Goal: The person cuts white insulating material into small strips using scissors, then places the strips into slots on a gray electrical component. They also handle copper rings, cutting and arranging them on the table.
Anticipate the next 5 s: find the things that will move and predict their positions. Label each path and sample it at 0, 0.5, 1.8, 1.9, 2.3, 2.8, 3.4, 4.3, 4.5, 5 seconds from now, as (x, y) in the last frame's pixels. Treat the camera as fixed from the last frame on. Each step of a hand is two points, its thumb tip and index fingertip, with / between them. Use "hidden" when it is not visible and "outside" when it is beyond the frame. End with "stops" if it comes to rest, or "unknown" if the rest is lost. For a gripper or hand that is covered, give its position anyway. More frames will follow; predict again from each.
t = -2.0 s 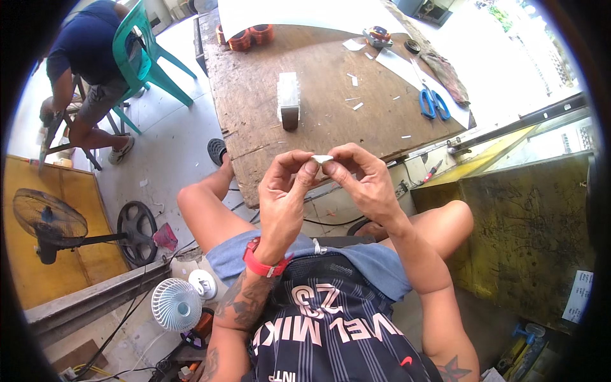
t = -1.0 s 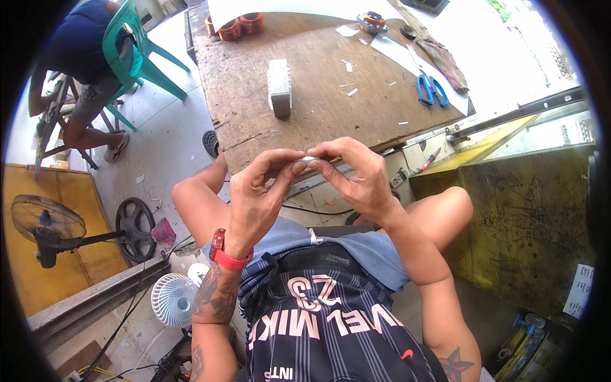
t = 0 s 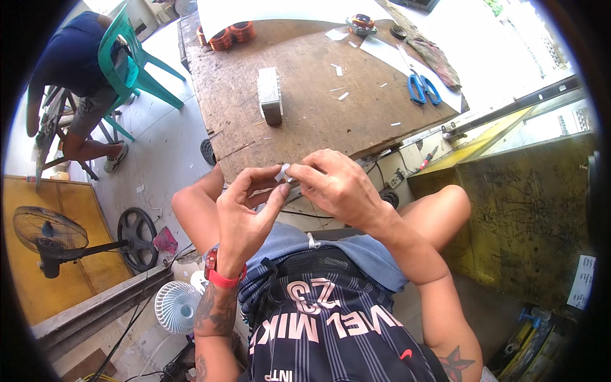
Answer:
small white insulation piece: (284, 173) (254, 152) hidden hidden hidden hidden hidden hidden hidden hidden
large white insulation sheet: (286, 11) (286, 11) (286, 11) (286, 11) (286, 11) (286, 11) (286, 11) outside outside outside
left hand: (282, 187)/(278, 170) (247, 162)/(245, 149) (242, 108)/(242, 98) (242, 109)/(242, 98) (240, 141)/(238, 110) (253, 164)/(253, 128) (259, 146)/(247, 112) (248, 11)/(246, 18) outside outside
right hand: (303, 184)/(294, 169) (329, 79)/(325, 57) (348, 129)/(353, 101) (342, 127)/(350, 102) (300, 128)/(291, 100) (297, 139)/(291, 114) (305, 131)/(294, 111) (308, 123)/(301, 111) (310, 124)/(300, 113) (317, 3)/outside

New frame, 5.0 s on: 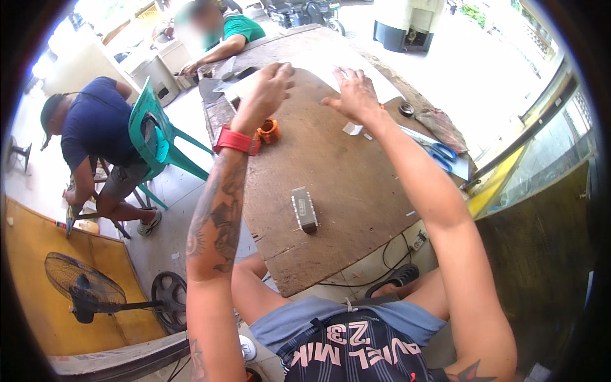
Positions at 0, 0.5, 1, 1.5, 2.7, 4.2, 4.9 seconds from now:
large white insulation sheet: (320, 55) (326, 33) (310, 73) (315, 79) stops
copper wire ring: hidden (269, 130) (269, 130) (269, 130) (235, 130) (327, 277) (318, 283)
left hand: (289, 62)/(291, 67) (288, 34)/(288, 27) (286, 93)/(282, 83) (215, 114)/(213, 109) (234, 142)/(247, 110) (308, 280)/(310, 251) (311, 292)/(308, 260)
right hand: (330, 92)/(334, 66) (356, 10)/outside (339, 94)/(332, 81) (433, 119)/(435, 108) (431, 174)/(434, 162) (341, 296)/(341, 268) (424, 241)/(428, 221)

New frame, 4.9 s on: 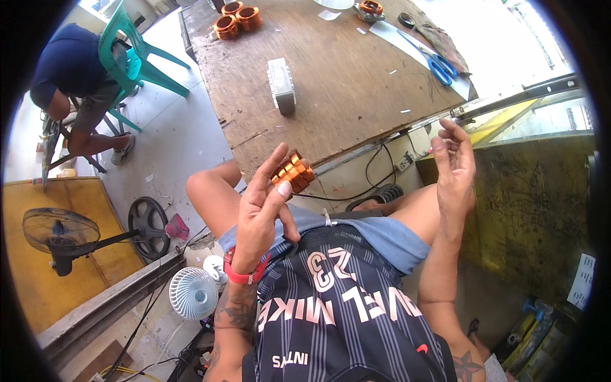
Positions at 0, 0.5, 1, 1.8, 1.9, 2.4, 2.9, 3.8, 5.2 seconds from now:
blue-handled scissors: (433, 62) (433, 62) (433, 62) (431, 63) (431, 63) (399, 178) (363, 221) (364, 221) (361, 226)
copper wire ring: (293, 173) (302, 176) (322, 157) (331, 188) (335, 189) (323, 162) (321, 165) (327, 172) (329, 173)
left hand: (285, 184)/(282, 147) (311, 199)/(306, 150) (313, 176)/(294, 141) (323, 196)/(318, 175) (324, 195)/(321, 176) (307, 165)/(314, 146) (307, 168)/(315, 148) (314, 176)/(323, 156) (312, 175)/(324, 162)
right hand: (422, 140)/(428, 122) (323, 181)/(321, 150) (331, 166)/(344, 135) (440, 69)/(436, 58) (442, 71)/(437, 55) (384, 187)/(388, 163) (346, 243)/(360, 208) (346, 240)/(357, 209) (346, 248)/(354, 216)

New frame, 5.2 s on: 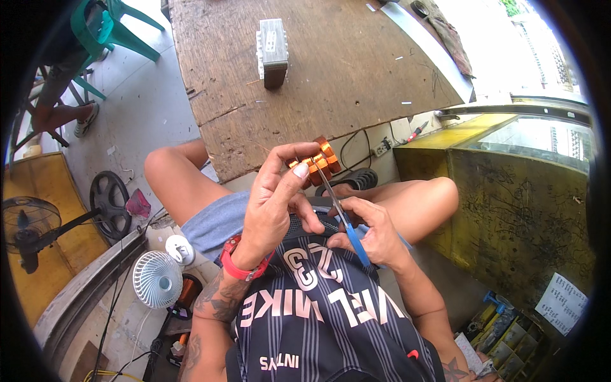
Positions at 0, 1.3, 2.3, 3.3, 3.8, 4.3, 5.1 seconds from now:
blue-handled scissors: (348, 227) (342, 232) (454, 61) (459, 69) stops
copper wire ring: (316, 162) (314, 161) (331, 158) (338, 101) (344, 94) outside (352, 28)
left hand: (296, 165)/(309, 148) (287, 165)/(301, 149) (306, 170)/(315, 129) (378, 144)/(362, 70) (392, 144)/(370, 56) (330, 202)/(323, 150) (272, 120)/(242, 30)
right hand: (326, 245)/(335, 209) (319, 251)/(331, 213) (439, 63)/(444, 57) (361, 115)/(335, 111) (352, 109)/(330, 102) outside (335, 33)/(341, 37)

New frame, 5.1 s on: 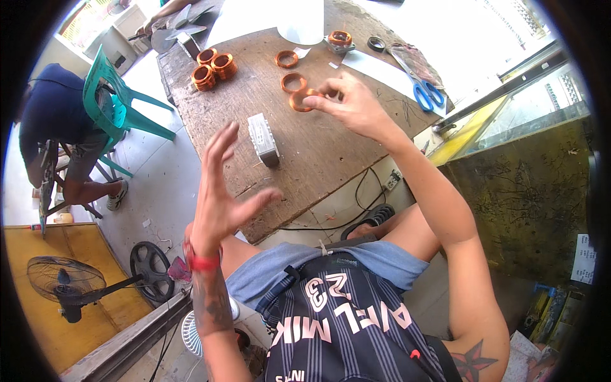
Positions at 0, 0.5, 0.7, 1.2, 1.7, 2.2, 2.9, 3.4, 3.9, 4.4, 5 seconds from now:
gray slotted stator core: (264, 139) (264, 139) (264, 139) (269, 152) (278, 160) stops
copper wire ring: (320, 95) (314, 105) (296, 86) (351, 93) (336, 117) (325, 124) (312, 118) (317, 102) (305, 121) (303, 130) (305, 144)
copper wire ring: (302, 100) (312, 113) stops
left hand: (277, 192)/(236, 131) (284, 168)/(250, 106) (282, 168)/(245, 103) (285, 178)/(258, 117) (325, 134)/(338, 92) (312, 112)/(332, 96) (298, 114)/(307, 100) (311, 145)/(300, 125) (308, 137)/(285, 113) (298, 141)/(289, 107) (290, 137)/(300, 118)
right hand: (307, 106)/(316, 104) (313, 115)/(312, 105) (298, 98)/(298, 88) (354, 85)/(343, 94) (344, 113)/(329, 123) (330, 110)/(315, 121) (315, 134)/(308, 127) (322, 111)/(306, 111) (309, 149)/(307, 136) (310, 155)/(307, 143) (308, 162)/(302, 147)

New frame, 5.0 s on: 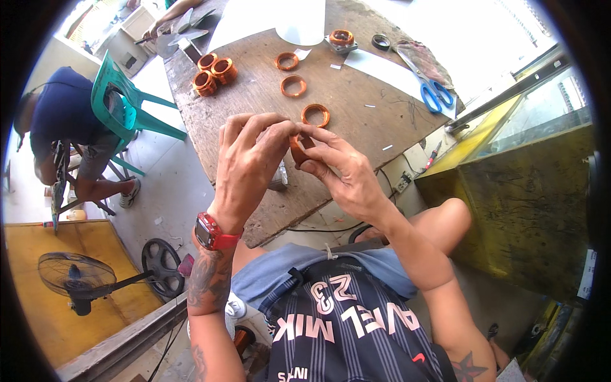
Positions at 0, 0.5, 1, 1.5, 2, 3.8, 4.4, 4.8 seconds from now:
gray slotted stator core: (278, 172) (278, 172) (278, 172) (278, 172) (275, 170) (272, 188) stops
copper wire ring: (301, 151) (303, 157) (331, 141) (315, 150) (308, 159) (299, 183) (287, 181) (287, 180)
left hand: (286, 144)/(294, 125) (285, 149)/(287, 132) (328, 185)/(297, 139) (334, 258)/(338, 250) (294, 205)/(262, 140) (254, 200)/(259, 186) (259, 202)/(274, 186) (260, 199)/(267, 181)
right hand: (304, 169)/(298, 154) (306, 175)/(298, 162) (334, 160)/(322, 147) (320, 166)/(315, 156) (321, 175)/(314, 168) (315, 197)/(308, 187) (307, 192)/(301, 183) (305, 193)/(299, 182)

